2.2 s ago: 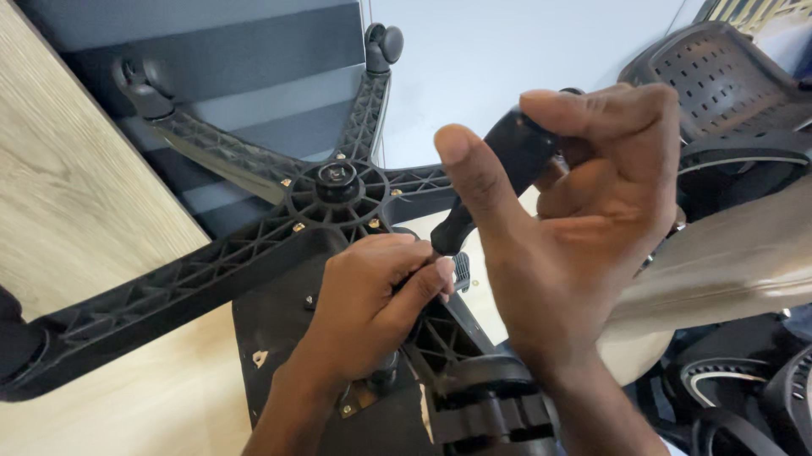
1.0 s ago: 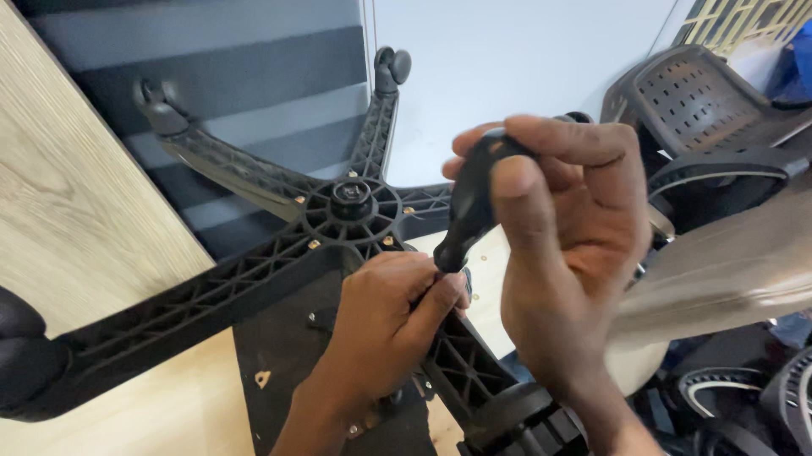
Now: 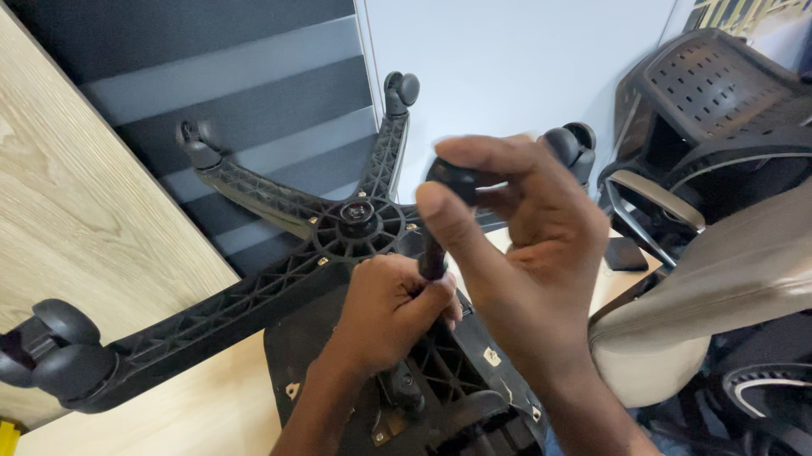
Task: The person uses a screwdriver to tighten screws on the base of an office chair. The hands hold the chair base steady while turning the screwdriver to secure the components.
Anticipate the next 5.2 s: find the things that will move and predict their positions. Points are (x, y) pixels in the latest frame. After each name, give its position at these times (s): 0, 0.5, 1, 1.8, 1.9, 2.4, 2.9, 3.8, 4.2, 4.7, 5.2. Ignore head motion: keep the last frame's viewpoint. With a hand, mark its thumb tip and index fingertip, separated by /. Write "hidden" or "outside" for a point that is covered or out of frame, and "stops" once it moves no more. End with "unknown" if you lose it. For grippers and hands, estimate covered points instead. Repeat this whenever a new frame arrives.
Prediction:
black-handled screwdriver: (440, 215) (451, 218) (446, 214) (438, 207) (440, 219) (459, 204) (445, 209) (436, 214) (466, 215) (442, 213) (436, 212)
left hand: (455, 276)/(452, 312) (459, 273)/(454, 313) (457, 275)/(454, 312) (455, 270)/(450, 306) (454, 272)/(451, 304) (452, 277)/(449, 303) (446, 272)/(446, 304) (448, 275)/(444, 306) (450, 286)/(442, 307) (451, 283)/(431, 308) (457, 278)/(447, 274)
right hand: (431, 194)/(445, 155) (436, 172)/(453, 149) (409, 187)/(438, 155) (451, 170)/(447, 152) (430, 179)/(447, 151) (425, 169)/(473, 137) (408, 172)/(441, 149) (420, 171)/(443, 145) (435, 184)/(479, 162) (448, 200)/(482, 146) (445, 197)/(466, 163)

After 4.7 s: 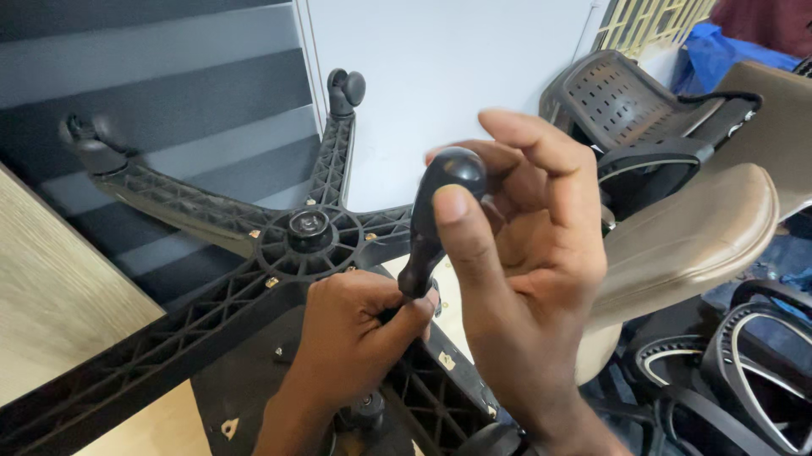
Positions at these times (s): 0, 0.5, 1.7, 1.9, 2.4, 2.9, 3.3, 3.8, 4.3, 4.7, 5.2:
black-handled screwdriver: (430, 222) (424, 221) (442, 246) (446, 235) (454, 229) (451, 231) (452, 233) (460, 236) (447, 226) (449, 235) (457, 236)
left hand: (433, 298)/(408, 327) (441, 293)/(426, 287) (457, 304)/(408, 311) (458, 296)/(421, 303) (456, 296)/(412, 308) (453, 293)/(418, 305) (449, 300)/(406, 311) (451, 295)/(422, 307) (446, 298)/(408, 310) (441, 301)/(410, 306) (451, 293)/(420, 308)
right hand: (457, 209)/(492, 146) (453, 206)/(476, 165) (465, 200)/(495, 176) (464, 177)/(490, 155) (445, 183)/(482, 153) (452, 175)/(479, 143) (435, 196)/(492, 163) (448, 189)/(494, 164) (422, 195)/(461, 162) (410, 221)/(461, 187) (454, 183)/(490, 162)

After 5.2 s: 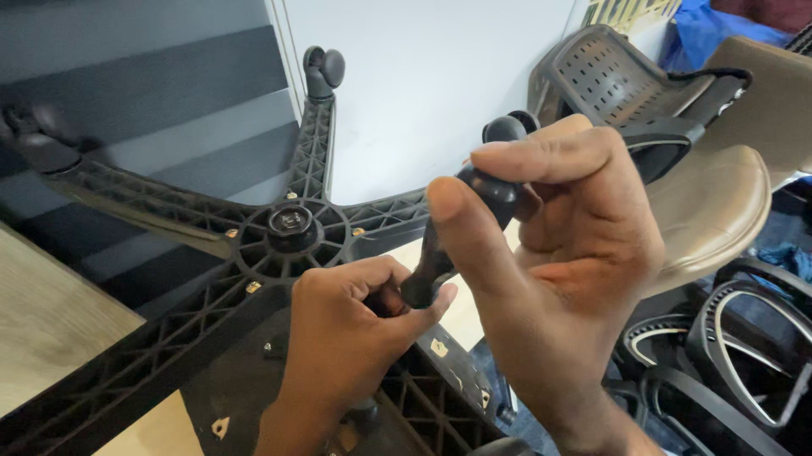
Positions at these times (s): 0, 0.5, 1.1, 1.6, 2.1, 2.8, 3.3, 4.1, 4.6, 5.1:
black-handled screwdriver: (450, 234) (467, 223) (438, 225) (447, 218) (439, 220) (468, 231) (455, 241) (460, 238) (457, 234) (466, 239)
left hand: (446, 293)/(413, 310) (445, 292)/(414, 313) (443, 286)/(410, 315) (442, 288)/(414, 315) (444, 288)/(419, 308) (440, 300)/(420, 301) (440, 297)/(423, 307) (436, 300)/(417, 298) (432, 299)/(420, 302) (435, 306)/(417, 295)
right hand: (448, 179)/(488, 153) (445, 181)/(492, 158) (476, 193)/(478, 154) (480, 180)/(492, 157) (483, 194)/(481, 145) (455, 204)/(511, 167) (469, 208)/(500, 179) (514, 222)/(504, 185) (510, 185)/(493, 170) (532, 200)/(524, 185)

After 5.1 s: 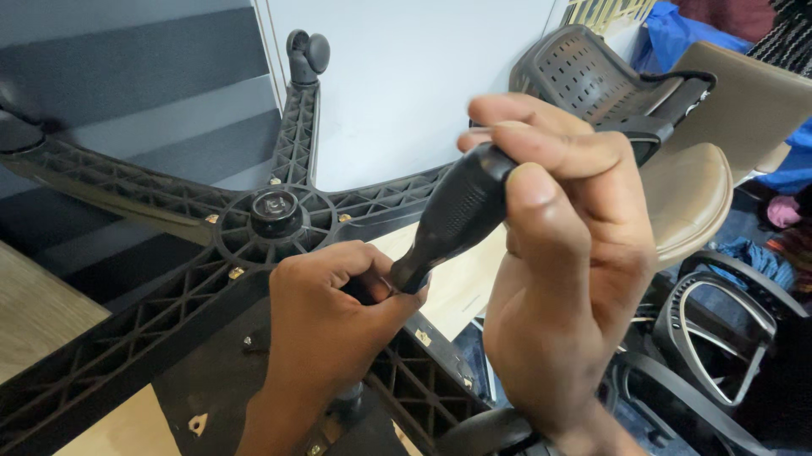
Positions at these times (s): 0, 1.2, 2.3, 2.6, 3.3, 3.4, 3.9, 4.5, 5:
black-handled screwdriver: (452, 218) (436, 213) (441, 212) (428, 203) (415, 217) (411, 224) (411, 209) (428, 198) (396, 220)
black five-leg chair base with casters: (275, 223) (270, 224) (276, 223) (276, 222) (282, 226) (283, 226) (288, 225) (303, 225) (298, 231)
left hand: (419, 289)/(401, 279) (419, 286)/(405, 287) (419, 282)/(406, 286) (417, 278)/(403, 283) (423, 277)/(403, 283) (421, 282)/(399, 287) (419, 270)/(392, 303) (413, 303)/(402, 288) (403, 325)/(392, 306)
right hand: (520, 168)/(511, 158) (465, 160)/(492, 151) (449, 167)/(487, 151) (472, 168)/(475, 147) (454, 162)/(457, 139) (437, 165)/(455, 147) (469, 198)/(458, 128) (516, 175)/(503, 78) (443, 233)/(426, 161)

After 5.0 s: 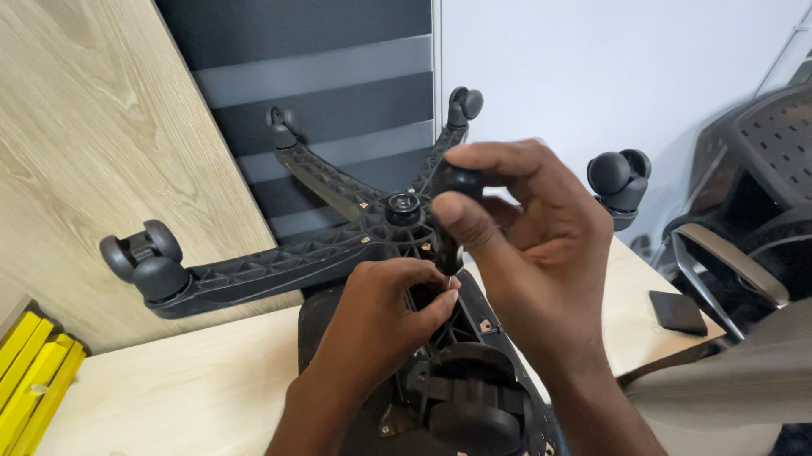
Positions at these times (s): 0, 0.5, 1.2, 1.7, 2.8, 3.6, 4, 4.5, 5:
black-handled screwdriver: (452, 213) (447, 223) (451, 227) (442, 259) (448, 276) (466, 261) (495, 249) (493, 255) (530, 264)
black five-leg chair base with casters: (403, 215) (400, 220) (395, 226) (401, 234) (384, 225) (394, 223) (394, 218) (399, 221) (406, 220)
left hand: (454, 298)/(454, 287) (451, 293)/(447, 278) (450, 315)/(440, 294) (445, 333)/(445, 311) (469, 338)/(458, 328) (486, 325)/(484, 315) (487, 327)/(489, 316) (502, 327)/(496, 319) (516, 333)/(497, 322)
right hand: (445, 206)/(453, 170) (426, 222)/(440, 190) (430, 273)/(457, 205) (403, 297)/(437, 243) (433, 291)/(426, 261) (463, 248)/(463, 222) (490, 233)/(499, 210) (488, 235)/(514, 212) (506, 262)/(544, 243)

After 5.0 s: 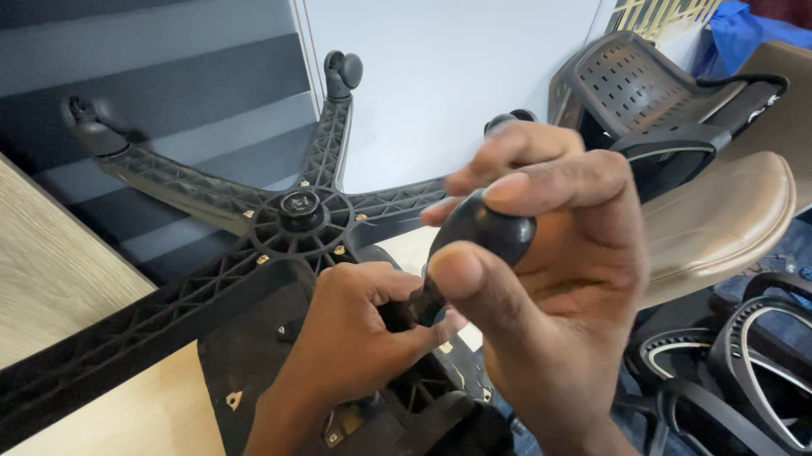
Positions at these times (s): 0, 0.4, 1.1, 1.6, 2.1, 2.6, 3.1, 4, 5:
black-handled screwdriver: (467, 247) (443, 244) (448, 233) (447, 243) (433, 222) (418, 155) (407, 344) (416, 330) (431, 316)
black five-leg chair base with casters: (301, 220) (305, 221) (308, 218) (306, 219) (300, 220) (287, 237) stops
left hand: (458, 321)/(432, 311) (450, 317)/(436, 329) (445, 316)/(434, 338) (446, 320)/(434, 339) (448, 324)/(437, 330) (436, 264)/(439, 233) (425, 391)/(421, 375) (315, 430)/(271, 411) (415, 349)/(417, 348)
right hand: (465, 268)/(497, 227) (526, 215)/(483, 177) (455, 225)/(469, 176) (480, 219)/(490, 165) (479, 182)/(471, 140) (410, 159)/(416, 88) (400, 396)/(377, 358) (418, 321)/(417, 301) (417, 319)/(428, 301)

